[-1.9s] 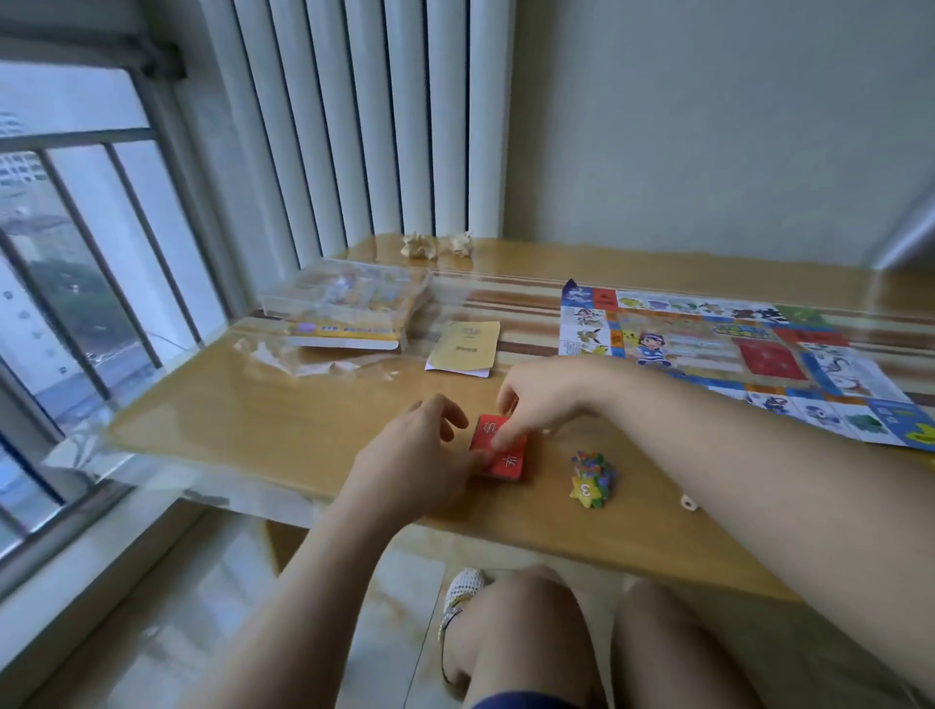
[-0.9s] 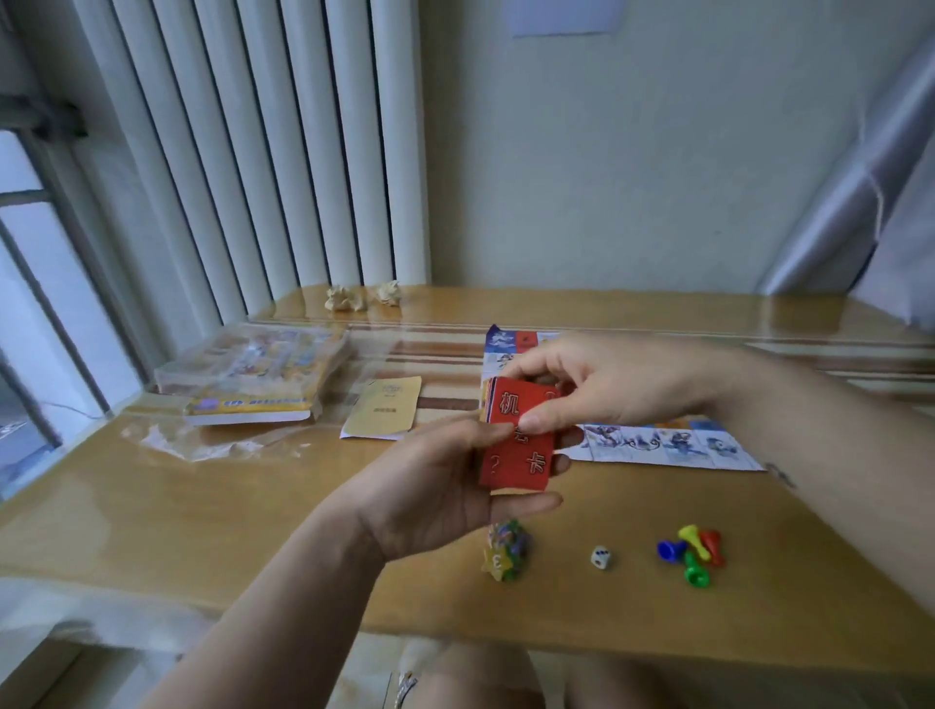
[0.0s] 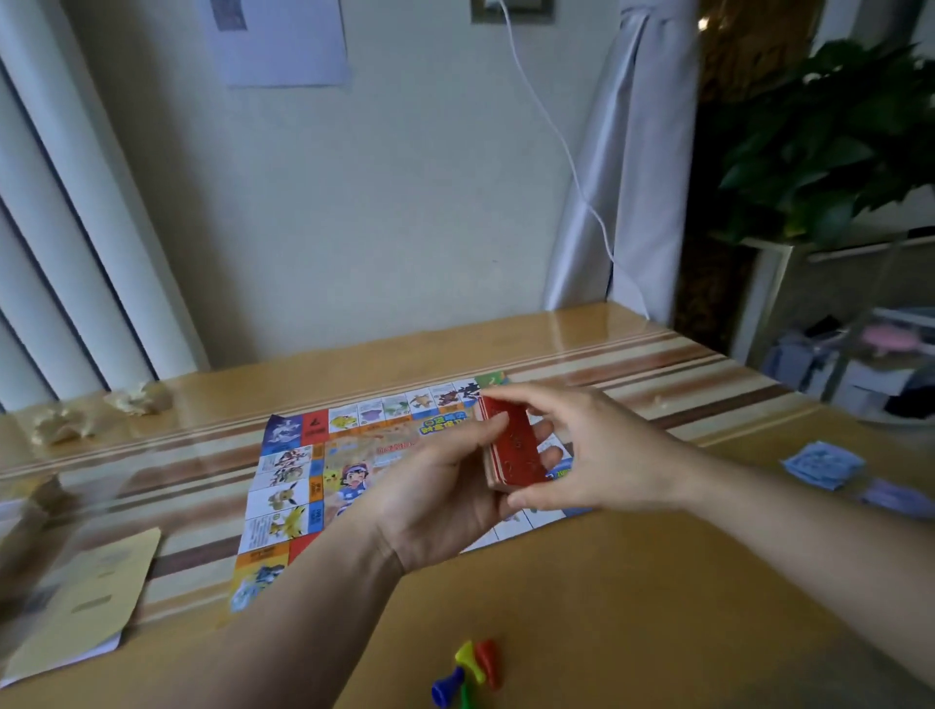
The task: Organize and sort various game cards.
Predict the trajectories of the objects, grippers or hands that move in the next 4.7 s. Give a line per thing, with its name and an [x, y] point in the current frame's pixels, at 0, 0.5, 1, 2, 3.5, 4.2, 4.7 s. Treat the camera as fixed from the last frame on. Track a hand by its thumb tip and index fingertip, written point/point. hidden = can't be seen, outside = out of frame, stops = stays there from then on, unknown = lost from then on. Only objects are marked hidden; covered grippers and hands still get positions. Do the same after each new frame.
stack of mixed game cards: [510, 443] [600, 390] [653, 407] [645, 424] [633, 429] [662, 427] [642, 427]
red game card: [516, 441] [612, 381] [689, 390] [731, 409] stops
blue game card: hidden hidden hidden [679, 409] [723, 415] [730, 416] [735, 416]
yellow game card: hidden hidden hidden hidden [660, 407] [702, 406] [761, 394]
left hand: [515, 418]/[549, 409] [615, 383]/[637, 367] [678, 395]/[679, 393] [674, 415]/[669, 407] [653, 422]/[651, 417] [692, 417]/[686, 409] [663, 417]/[657, 413]
right hand: [500, 501]/[470, 387] [615, 390]/[600, 336] [672, 391]/[676, 394] [659, 402]/[670, 409] [710, 403]/[739, 408] [681, 411]/[674, 397] [765, 393]/[755, 384]

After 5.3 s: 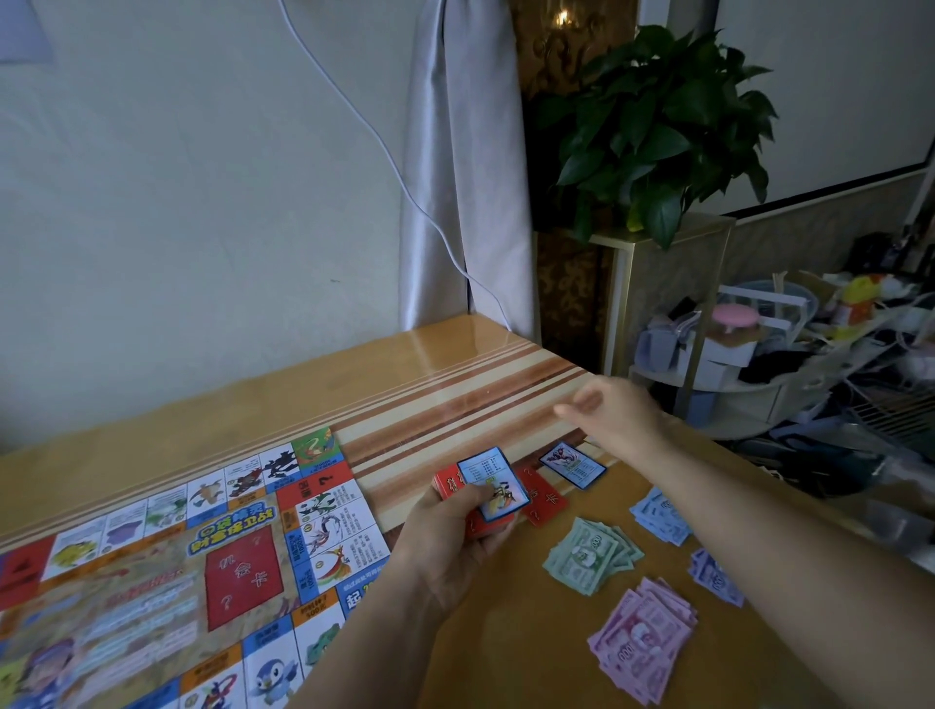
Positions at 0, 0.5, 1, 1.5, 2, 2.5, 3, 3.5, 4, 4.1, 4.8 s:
stack of mixed game cards: [478, 497] [470, 501] [457, 497] [474, 500] [473, 503] [457, 497] [451, 498] [441, 501] [449, 499] [453, 498] [457, 511]
blue game card: [492, 484] [537, 448] [572, 429] [573, 472] [573, 472] [573, 472] [573, 472] [573, 472] [573, 472] [573, 472] hidden
small bunch of red game cards: hidden [502, 454] [475, 484] [495, 489] [514, 492] [517, 467] [526, 455] [529, 502] stops
blue game card: hidden hidden hidden hidden hidden [447, 485] [468, 488] [459, 492] [569, 428] [575, 442] [578, 476]
red game card: hidden hidden hidden hidden hidden hidden hidden hidden [448, 495] [455, 494] [526, 464]
left hand: [499, 489]/[494, 473] [494, 479]/[483, 469] [477, 475]/[472, 469] [498, 481]/[489, 474] [494, 495]/[489, 476] [485, 488]/[484, 468] [466, 482]/[468, 465] [462, 492]/[458, 478] [461, 482]/[475, 462] [468, 487]/[483, 468] [473, 493]/[480, 477]
right hand: [552, 404]/[568, 400] [534, 430]/[526, 426] [582, 425]/[560, 403] [535, 440]/[557, 439] [488, 478]/[494, 470] [501, 445]/[500, 449] [516, 436]/[509, 429] [496, 448]/[508, 423] [575, 426]/[563, 397] [585, 437]/[572, 424] [504, 453]/[505, 445]

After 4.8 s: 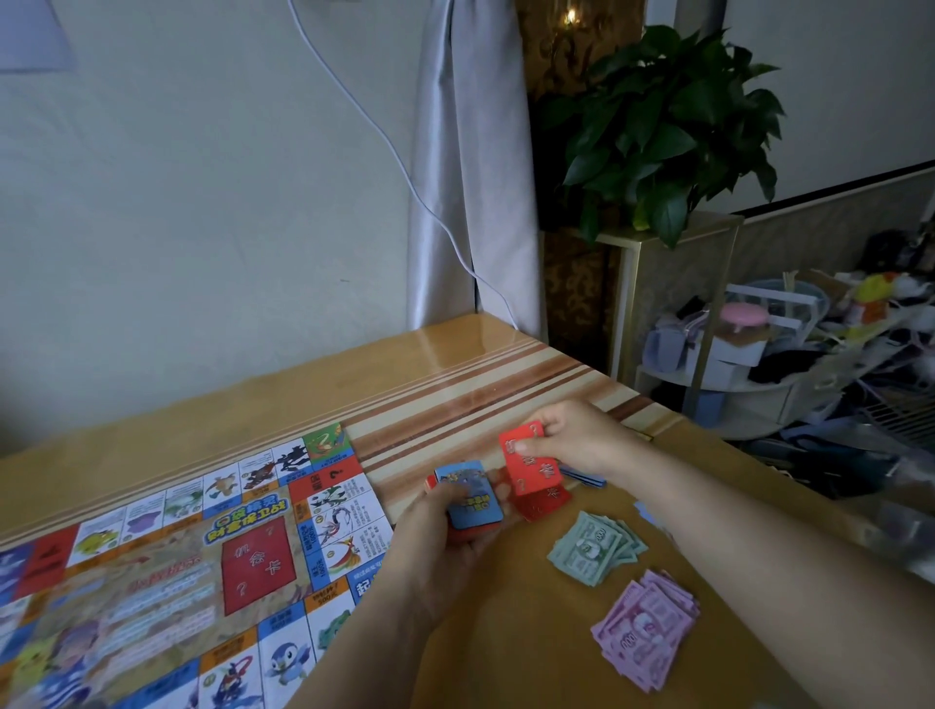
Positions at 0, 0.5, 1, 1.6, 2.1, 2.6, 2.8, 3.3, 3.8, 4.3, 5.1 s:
stack of mixed game cards: [463, 503] [446, 506] [451, 509] [456, 508] [457, 505] [464, 503] [467, 503] [458, 502] [430, 502] [426, 503] [445, 500]
red game card: [530, 458] [522, 481] [534, 491] [534, 491] [534, 491] [534, 491] [534, 491] hidden hidden hidden hidden
blue game card: [469, 494] [457, 498] [490, 472] [582, 416] [576, 461] [568, 454] [575, 468] stops
red game card: hidden hidden [453, 505] [459, 502] [460, 499] [472, 497] [481, 493] [509, 471] [510, 490] [506, 487] [526, 495]
blue game card: hidden hidden hidden hidden hidden hidden hidden [479, 492] [454, 484] [448, 487] [581, 422]
left hand: [479, 485]/[486, 471] [462, 496]/[460, 480] [478, 491]/[476, 479] [479, 488]/[480, 473] [480, 489]/[482, 473] [482, 495]/[490, 473] [496, 495]/[492, 473] [484, 490]/[483, 476] [450, 487]/[444, 475] [446, 492]/[442, 481] [468, 486]/[468, 468]
right hand: [509, 447]/[511, 440] [506, 479]/[508, 450] [484, 455]/[489, 453] [588, 415]/[569, 364] [571, 448]/[563, 415] [558, 455]/[574, 440] [498, 436]/[513, 444] [504, 447]/[503, 446] [503, 468]/[527, 485] [498, 507]/[514, 487] [594, 425]/[569, 424]

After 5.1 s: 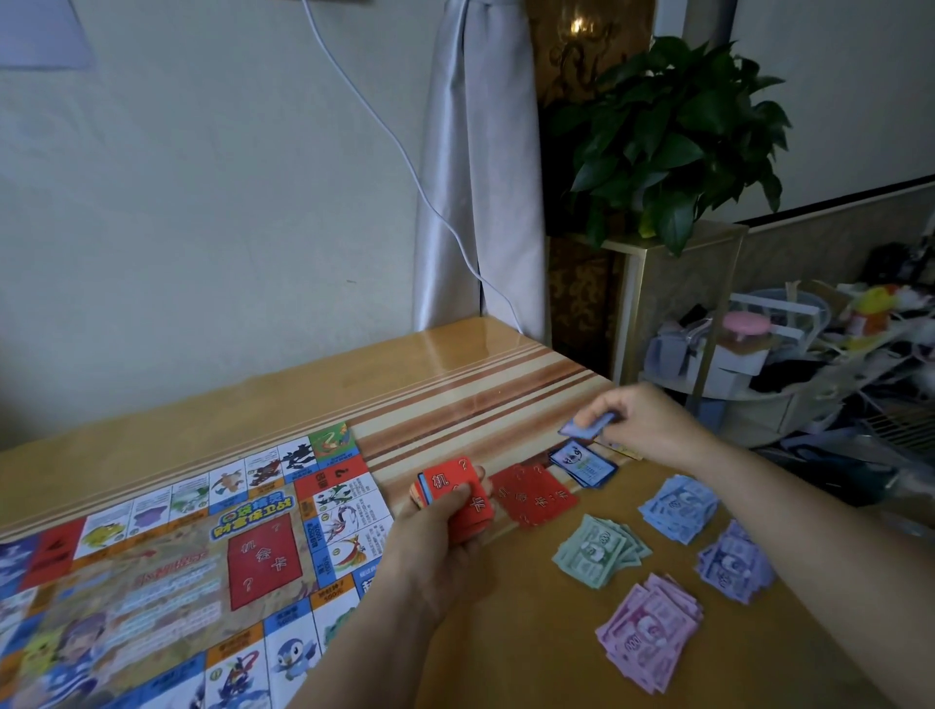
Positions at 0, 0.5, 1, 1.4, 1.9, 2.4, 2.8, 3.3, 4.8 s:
stack of mixed game cards: [451, 500] [457, 506] [480, 504] [456, 503] [459, 508] [466, 497] [474, 499] [470, 503] [436, 505]
blue game card: [587, 425] [586, 461] [587, 464] [588, 467] [588, 467] [588, 467] [588, 467] [588, 467] hidden
red game card: [457, 493] [462, 500] [512, 492] [539, 459] [542, 497] [542, 497] [542, 497] [542, 497] hidden
yellow game card: hidden hidden [476, 490] [471, 492] [498, 496] [621, 425] hidden hidden hidden
blue game card: hidden hidden hidden hidden [456, 492] [472, 488] [498, 481] [582, 421] [591, 466]
red game card: hidden hidden hidden hidden hidden hidden [461, 486] [476, 498] [546, 462]
left hand: [474, 487]/[475, 468] [478, 488]/[475, 471] [509, 500]/[503, 482] [473, 495]/[478, 477] [498, 502]/[494, 491] [477, 489]/[492, 469] [504, 496]/[497, 475] [478, 493]/[489, 470] [463, 497]/[462, 481]
right hand: [599, 429]/[575, 427] [619, 468]/[573, 463] [495, 482]/[502, 479] [522, 448]/[518, 426] [484, 479]/[489, 473] [631, 416]/[628, 405] [539, 406]/[546, 407] [584, 423]/[576, 399] [524, 451]/[527, 432]

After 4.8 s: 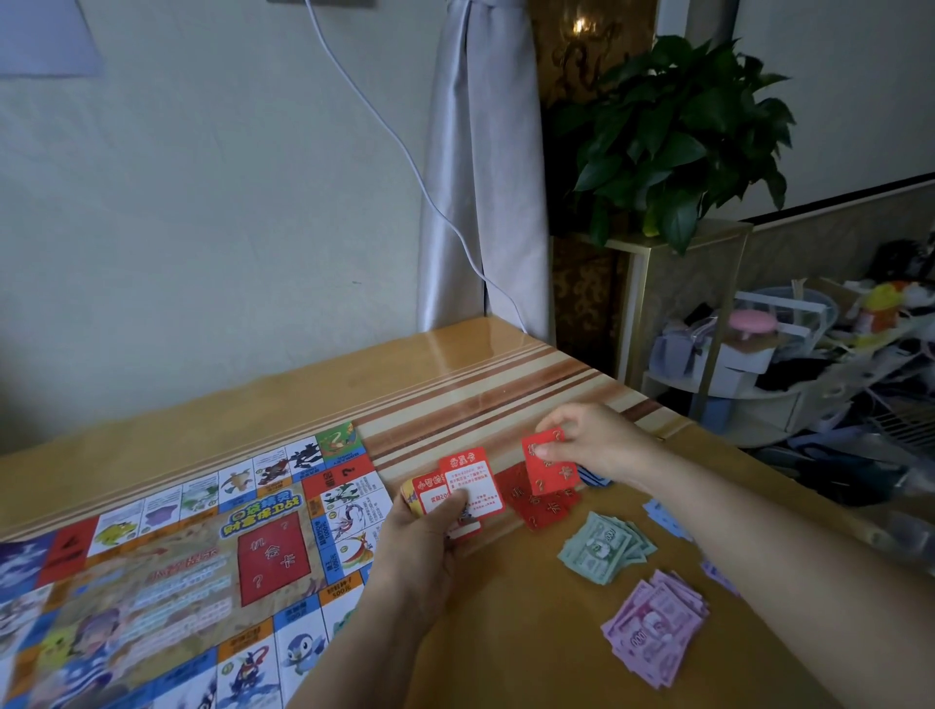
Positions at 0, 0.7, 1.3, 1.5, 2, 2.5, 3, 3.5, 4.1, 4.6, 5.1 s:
stack of mixed game cards: [443, 503] [446, 499] [453, 506] [458, 504] [455, 501] [419, 500] [457, 475] [461, 496] [470, 492] [497, 482] [511, 494]
red game card: [472, 484] [504, 477] [497, 456] [502, 465] [515, 490] [524, 496] [538, 501] hidden hidden hidden hidden
red game card: [437, 498] [460, 491] [491, 453] [493, 460] [498, 477] [468, 470] [518, 458] [549, 493] stops
yellow game card: hidden [426, 489] [453, 501] [458, 500] [455, 497] [419, 497] [457, 473] [469, 493] [565, 445] [629, 442] [625, 436]
red game card: hidden hidden hidden hidden hidden hidden hidden hidden [476, 491] [502, 478] [516, 491]
left hand: [469, 495]/[468, 479] [468, 485]/[474, 472] [485, 466]/[486, 460] [493, 472]/[499, 474] [491, 486]/[493, 478] [453, 475]/[445, 456] [486, 451]/[484, 443] [477, 497]/[475, 452] [485, 480]/[495, 456] [507, 469]/[510, 444] [525, 482]/[524, 461]
right hand: [529, 449]/[532, 431] [480, 476]/[477, 469] [485, 451]/[472, 436] [487, 467]/[459, 440] [505, 453]/[490, 444] [517, 463]/[502, 462] [506, 441]/[503, 425] [499, 438]/[513, 443] [576, 445]/[566, 404] [641, 436]/[618, 435] [638, 442]/[619, 439]

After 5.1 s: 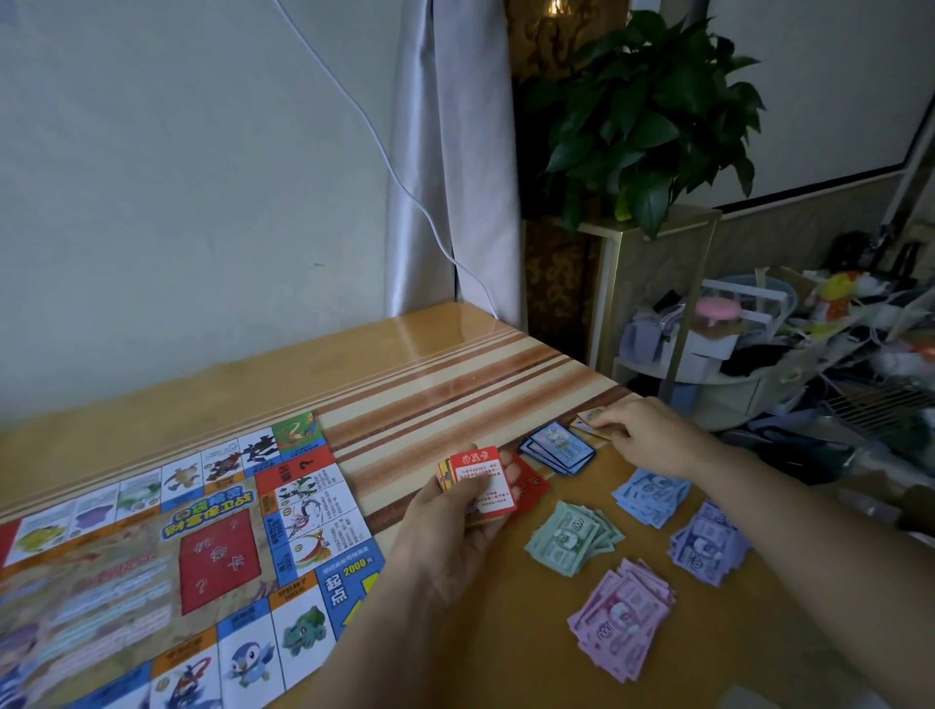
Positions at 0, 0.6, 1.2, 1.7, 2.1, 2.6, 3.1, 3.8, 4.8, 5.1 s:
stack of mixed game cards: [476, 485] [447, 486] [401, 469] [427, 473] [413, 474] [423, 479] [439, 481] [444, 483] [422, 474] [409, 470]
red game card: [481, 482] [462, 471] [477, 490] [494, 486] [494, 486] [494, 486] [494, 486] [494, 486] [494, 486] hidden
yellow game card: hidden [432, 475] [406, 461] [488, 438] [500, 430] [603, 404] hidden hidden hidden hidden
yellow game card: hidden hidden hidden [427, 467] [437, 462] [445, 466] [466, 469] [598, 419] stops
red game card: hidden hidden hidden hidden [410, 454] [417, 462] [435, 467] [448, 478] [516, 413] [478, 498]
left hand: [491, 473]/[490, 450] [480, 466]/[477, 454] [414, 460]/[419, 443] [439, 462]/[446, 436] [446, 460]/[437, 444] [452, 465]/[446, 450] [472, 466]/[462, 447] [458, 459]/[479, 449] [434, 468]/[440, 443] [419, 464]/[424, 442]
right hand: [608, 428]/[588, 425] [465, 459]/[477, 469] [458, 444]/[490, 480] [469, 435]/[475, 415] [488, 409]/[492, 395] [613, 396]/[605, 382] [465, 424]/[468, 419] [624, 408]/[602, 418] [510, 382]/[499, 387] [455, 464]/[486, 496]

